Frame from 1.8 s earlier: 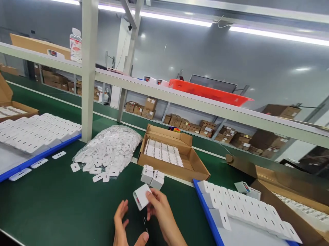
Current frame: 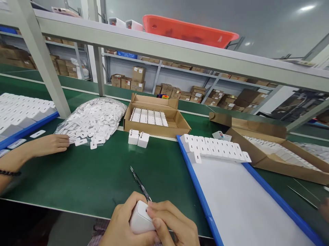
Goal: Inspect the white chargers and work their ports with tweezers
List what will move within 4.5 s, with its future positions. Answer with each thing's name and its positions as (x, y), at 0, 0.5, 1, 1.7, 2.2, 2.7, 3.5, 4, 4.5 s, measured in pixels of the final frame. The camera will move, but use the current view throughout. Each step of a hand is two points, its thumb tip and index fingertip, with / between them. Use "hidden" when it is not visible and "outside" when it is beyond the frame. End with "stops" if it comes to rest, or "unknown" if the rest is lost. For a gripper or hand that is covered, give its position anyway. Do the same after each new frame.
white USB charger: (141, 218) (144, 217) (141, 207) (144, 202) (148, 202) (136, 183) (119, 184) (118, 186) (116, 181)
black metal tweezers: (140, 184) (140, 184) (140, 184) (140, 184) (140, 184) (140, 184) hidden hidden (130, 194)
left hand: (152, 216)/(147, 212) (150, 225)/(144, 204) (133, 188)/(140, 196) (136, 195)/(138, 185) (137, 199)/(136, 181) (129, 174)/(135, 177) (109, 175)/(119, 168) (112, 177)/(104, 174) (114, 178)/(103, 176)

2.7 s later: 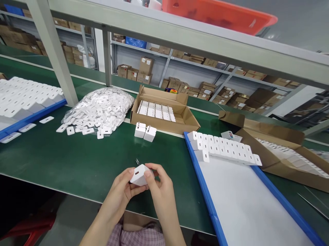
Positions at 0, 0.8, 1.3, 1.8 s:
white USB charger: (140, 176) (125, 176) (124, 177) (122, 172)
black metal tweezers: (138, 162) hidden hidden (141, 189)
left hand: (137, 167)/(142, 171) (118, 168)/(128, 161) (122, 170)/(113, 166) (124, 170)/(111, 167)
right hand: (146, 168)/(143, 169) (145, 178)/(141, 178) unknown

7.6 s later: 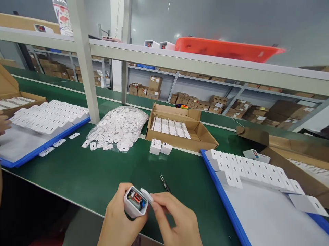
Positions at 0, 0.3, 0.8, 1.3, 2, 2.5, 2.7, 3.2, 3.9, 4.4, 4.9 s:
white USB charger: (135, 203) (150, 211) (156, 218) (152, 215) (162, 220) (163, 209) (159, 207) (160, 202) (151, 192) (152, 196) (150, 200)
black metal tweezers: (166, 184) (166, 184) (166, 184) (166, 184) (166, 184) (166, 184) (166, 184) (166, 184) (179, 195) (167, 206) (165, 206)
white charger cover plate: (147, 196) (159, 205) (164, 209) (158, 212) (160, 222) (164, 215) (159, 208) (160, 203) (151, 190) (152, 197) (150, 199)
left hand: (142, 204)/(137, 197) (151, 210)/(150, 207) (156, 221)/(156, 210) (154, 217)/(152, 209) (156, 206)/(164, 202) (157, 201)/(156, 198) (155, 193)/(153, 198) (154, 190)/(149, 194) (147, 182)/(142, 188) (148, 188)/(139, 189) (146, 189)/(141, 200)
right hand: (155, 199)/(147, 198) (168, 216)/(160, 212) (174, 220)/(166, 216) (171, 223)/(160, 221) (169, 229)/(161, 226) (171, 206)/(163, 202) (166, 195)/(160, 204) (159, 196)/(155, 199) (176, 196)/(175, 198) (181, 212)/(178, 229) (179, 209)/(175, 229)

